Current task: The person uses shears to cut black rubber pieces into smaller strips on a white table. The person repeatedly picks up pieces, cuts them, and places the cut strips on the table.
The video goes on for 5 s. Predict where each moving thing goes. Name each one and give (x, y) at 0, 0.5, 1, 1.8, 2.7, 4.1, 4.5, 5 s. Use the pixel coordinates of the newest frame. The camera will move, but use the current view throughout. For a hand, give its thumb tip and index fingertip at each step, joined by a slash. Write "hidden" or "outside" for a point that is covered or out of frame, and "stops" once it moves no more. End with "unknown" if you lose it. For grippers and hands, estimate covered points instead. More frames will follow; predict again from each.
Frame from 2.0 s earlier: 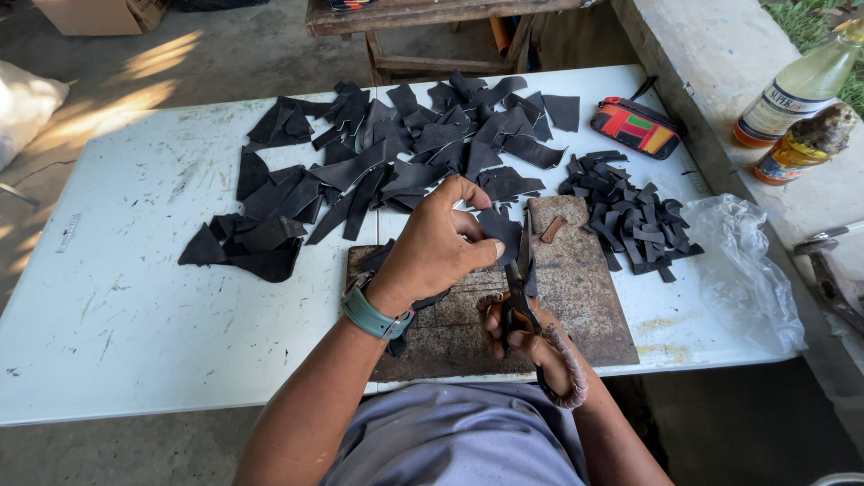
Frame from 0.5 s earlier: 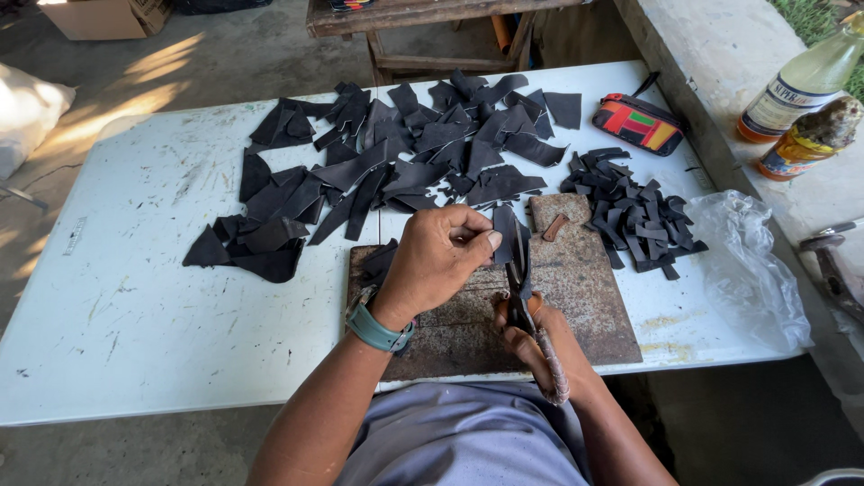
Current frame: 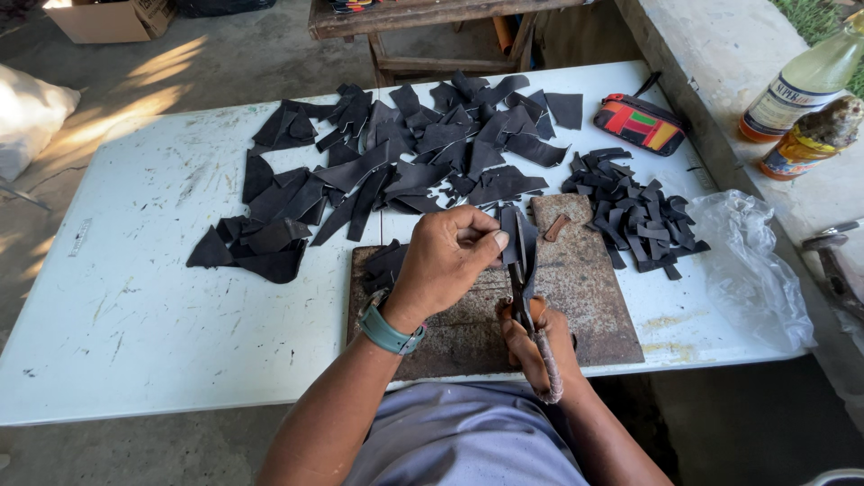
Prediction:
large metal shears with wrapped handles: (522, 300) (515, 303) (510, 301) (495, 297) (586, 280) (625, 277) (554, 319) (499, 293)
small black rubber piece: (516, 238) (511, 252) (506, 248) (489, 251) (504, 291) hidden hidden hidden
tapered black rubber piece: hidden hidden hidden hidden hidden (457, 220) (443, 203) (457, 229)
left hand: (504, 237)/(504, 237) (500, 242)/(493, 244) (494, 239)/(490, 238) (473, 239)/(474, 237) (501, 279)/(500, 278) (441, 213)/(436, 203) (434, 217)/(426, 174) (457, 235)/(453, 224)
right hand: (504, 325)/(508, 334) (503, 335)/(496, 319) (490, 324)/(499, 337) (470, 312)/(472, 325) (550, 290)/(546, 311) (591, 288)/(586, 302) (547, 350)/(536, 341) (484, 318)/(487, 336)

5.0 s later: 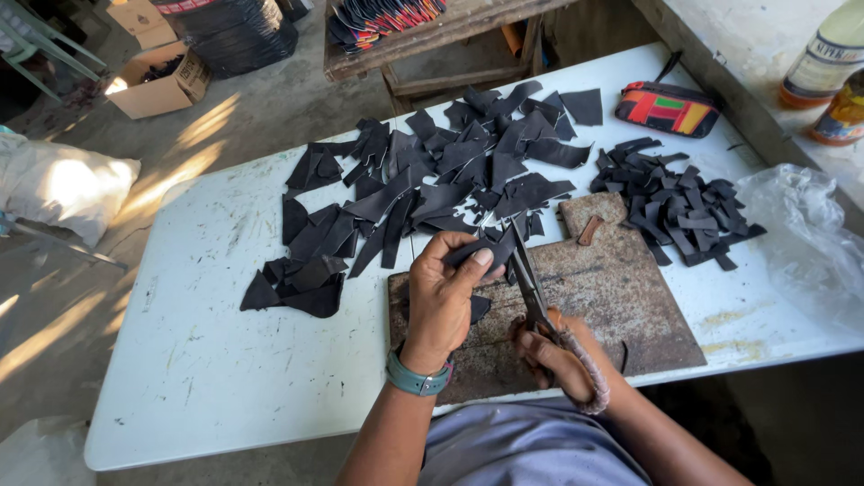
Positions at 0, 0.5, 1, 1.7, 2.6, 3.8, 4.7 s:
large metal shears with wrapped handles: (537, 311) (525, 303) (526, 301) (549, 312) (581, 241) (527, 306) (532, 306)
tapered black rubber piece: (486, 251) (498, 258) (491, 258) (459, 210) (512, 260) (497, 239) (509, 253)
left hand: (487, 257)/(482, 246) (505, 259)/(484, 255) (503, 260)/(482, 252) (481, 224)/(468, 211) (508, 283)/(504, 258) (493, 245)/(490, 212) (511, 262)/(508, 231)
right hand: (525, 338)/(530, 356) (513, 337)/(502, 311) (511, 329)/(511, 319) (526, 331)/(537, 349) (531, 279)/(536, 293) (509, 331)/(512, 335) (516, 334)/(512, 327)

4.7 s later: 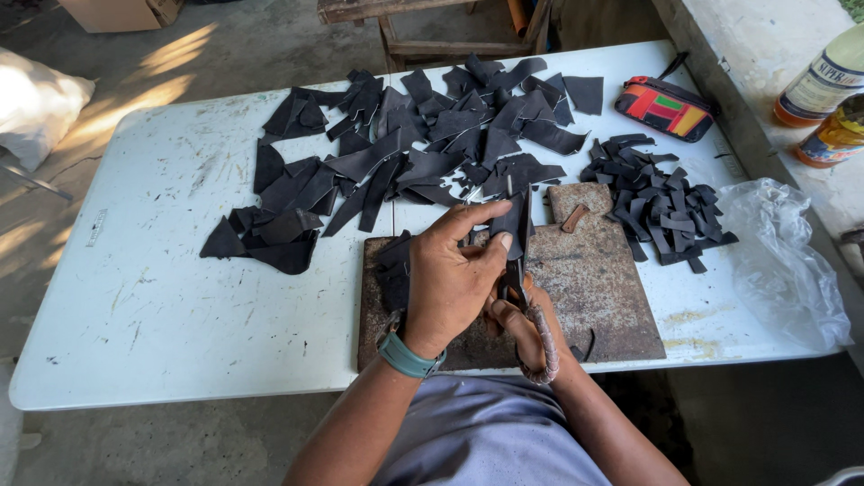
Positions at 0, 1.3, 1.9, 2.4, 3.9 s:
large metal shears with wrapped handles: (517, 283) (510, 270) (500, 283) (503, 282) (576, 224)
tapered black rubber piece: (506, 225) (488, 223) (469, 232) (471, 237) (506, 237)
left hand: (506, 235)/(508, 202) (492, 231)/(483, 205) (483, 231)/(479, 223) (490, 229)/(477, 229) (506, 252)/(494, 208)
right hand: (498, 309)/(494, 303) (483, 281)/(486, 298) (480, 305)/(477, 292) (481, 302)/(478, 286) (524, 237)/(517, 243)

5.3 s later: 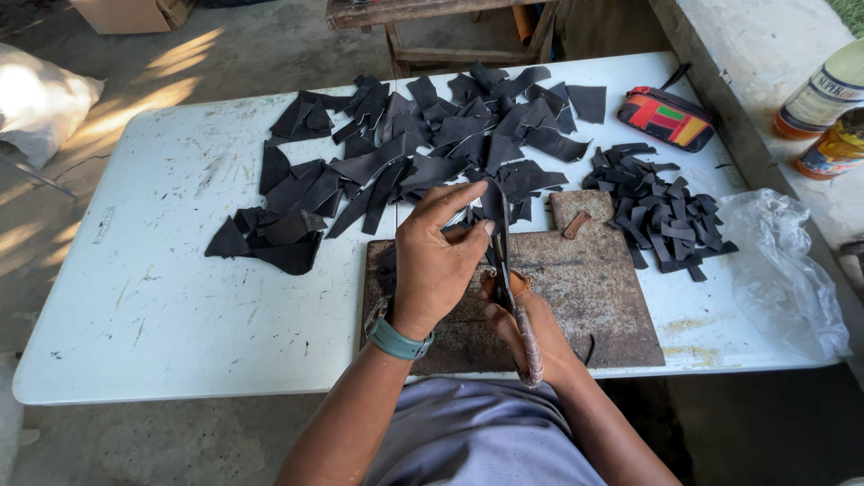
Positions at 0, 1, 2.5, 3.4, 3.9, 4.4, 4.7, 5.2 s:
large metal shears with wrapped handles: (504, 281) (508, 285) (519, 278) (704, 273) (636, 284) (626, 280) (625, 275) (615, 275)
tapered black rubber piece: (491, 211) (498, 213) (508, 234) hidden hidden hidden hidden hidden
long curved black rubber piece: hidden hidden hidden hidden hidden hidden (419, 255) (403, 205)
left hand: (487, 224)/(486, 183) (492, 229)/(493, 187) (504, 256)/(480, 196) (515, 298)/(518, 283) (576, 457)/(595, 410) (533, 347)/(536, 329) (410, 275)/(399, 252) (403, 232)/(397, 213)
right hand: (487, 311)/(484, 296) (489, 308)/(487, 309) (493, 295)/(496, 315) (669, 279)/(658, 285) (601, 293)/(599, 303) (592, 288)/(585, 292) (591, 283)/(584, 298) (568, 289)/(570, 301)

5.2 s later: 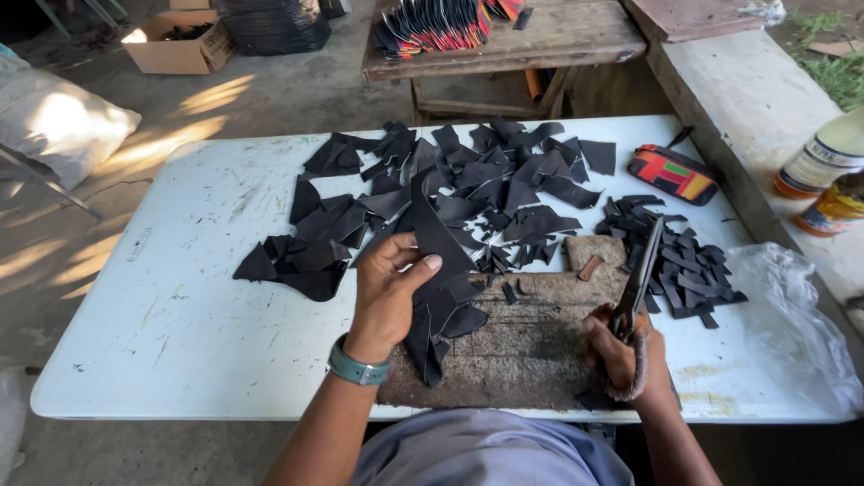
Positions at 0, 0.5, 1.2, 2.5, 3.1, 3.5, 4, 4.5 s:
large metal shears with wrapped handles: (630, 308) (529, 313) (538, 314) (522, 319) (524, 309) (530, 310) (541, 320) (537, 329)
long curved black rubber piece: (435, 235) (427, 237) (444, 262) (468, 235) (478, 256) (488, 252) (480, 214) (507, 226)
left hand: (434, 259)/(429, 242) (466, 243)/(460, 235) (474, 277)/(469, 259) (504, 242)/(496, 227) (519, 261)/(512, 256) (521, 264)/(513, 249) (522, 246)/(519, 230) (513, 270)/(511, 256)
right hand: (586, 320)/(587, 332) (501, 333)/(503, 347) (512, 331)/(513, 351) (487, 337)/(499, 348) (506, 331)/(502, 311) (514, 334)/(512, 334) (526, 345)/(523, 344) (517, 348)/(517, 358)

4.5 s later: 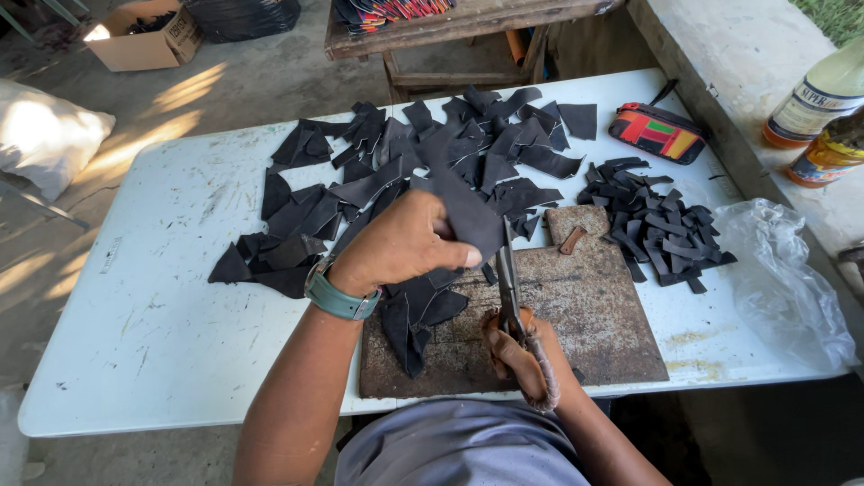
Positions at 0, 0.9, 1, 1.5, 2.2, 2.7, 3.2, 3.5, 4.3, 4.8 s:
long curved black rubber piece: (466, 209) (476, 202) (475, 200) (486, 196) (492, 196) (502, 206) (501, 213) (498, 215) (501, 226) (494, 199)
left hand: (475, 257)/(474, 241) (462, 224)/(462, 218) (463, 222)/(461, 218) (478, 229)/(470, 219) (483, 229)/(477, 220) (494, 228)/(484, 233) (496, 240)/(489, 242) (495, 244)/(495, 245) (506, 259)/(504, 262) (493, 239)/(489, 232)
right hand: (491, 335)/(493, 345) (497, 338)/(490, 336) (499, 337)/(492, 339) (498, 336)/(500, 323) (497, 326)/(506, 336) (496, 331)/(497, 332) (498, 333)/(498, 336) (494, 326)/(500, 340) (497, 324)/(490, 323) (498, 335)/(489, 326)

